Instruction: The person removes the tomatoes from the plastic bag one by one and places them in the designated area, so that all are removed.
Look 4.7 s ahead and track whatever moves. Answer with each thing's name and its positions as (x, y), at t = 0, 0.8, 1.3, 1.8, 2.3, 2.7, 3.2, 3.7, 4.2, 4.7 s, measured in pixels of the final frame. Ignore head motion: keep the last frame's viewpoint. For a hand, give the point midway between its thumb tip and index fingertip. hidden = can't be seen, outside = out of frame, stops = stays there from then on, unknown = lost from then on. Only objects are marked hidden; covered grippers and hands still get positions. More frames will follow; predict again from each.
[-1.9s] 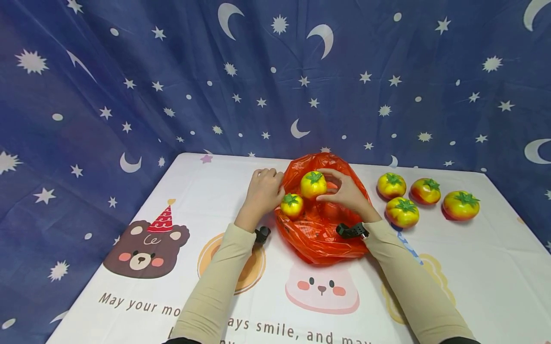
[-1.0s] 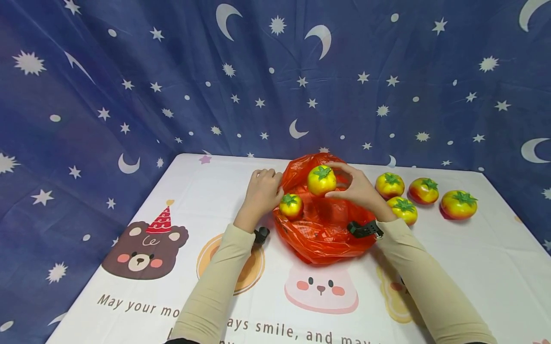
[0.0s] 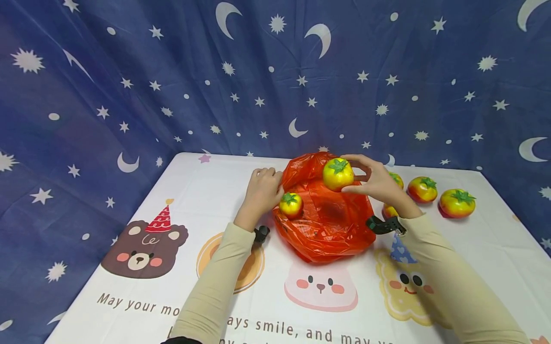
yellow-red tomato: (337, 174) (356, 170) (371, 169) (390, 170) (412, 174) (427, 181) (436, 191) (439, 203) (438, 210) (437, 215)
right hand: (340, 173) (359, 169) (374, 169) (392, 169) (414, 173) (431, 179) (440, 188) (444, 200) (442, 208) (439, 211)

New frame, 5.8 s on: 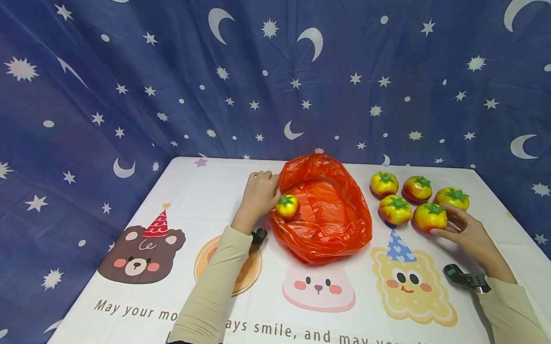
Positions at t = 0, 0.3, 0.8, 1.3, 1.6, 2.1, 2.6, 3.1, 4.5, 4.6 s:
right hand: (433, 215) (433, 213) (435, 214) (441, 213) (444, 209) (431, 190) (399, 177) (370, 172) (312, 183) (310, 184)

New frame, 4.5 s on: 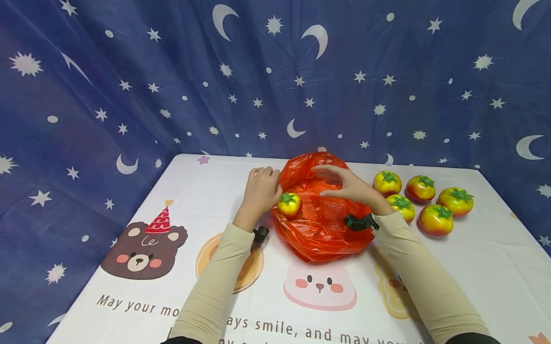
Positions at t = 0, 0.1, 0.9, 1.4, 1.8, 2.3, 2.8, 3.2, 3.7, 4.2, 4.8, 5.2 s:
yellow-red tomato: (289, 204) (289, 204) (289, 204) (289, 204) (289, 204) (289, 204) (288, 204) (289, 203) (292, 202) (300, 199) (314, 196) (328, 192)
right hand: (315, 182) (313, 183) (299, 193) (295, 197) (292, 200) (290, 202) (290, 203) (290, 204) (294, 202) (304, 198) (319, 196) (334, 193)

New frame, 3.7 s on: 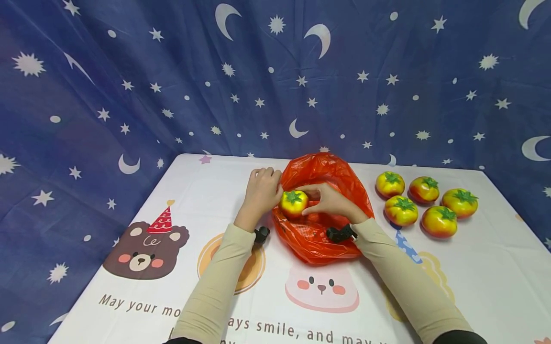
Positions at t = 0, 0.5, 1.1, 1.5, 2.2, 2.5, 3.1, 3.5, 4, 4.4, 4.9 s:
yellow-red tomato: (294, 203) (302, 199) (316, 196) (331, 193) (361, 188) (377, 186) (411, 186) (435, 187) (456, 190) (474, 196) (486, 206)
right hand: (296, 202) (306, 198) (321, 196) (336, 193) (367, 189) (384, 187) (418, 187) (442, 189) (462, 192) (481, 196) (496, 205)

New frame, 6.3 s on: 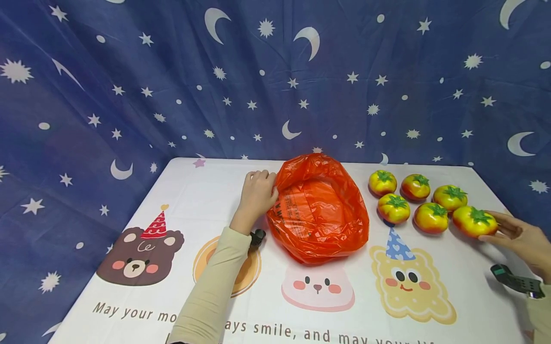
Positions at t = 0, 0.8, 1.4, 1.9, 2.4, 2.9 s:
right hand: (481, 221) (476, 224) (477, 223) (489, 223) (504, 217) (488, 189)

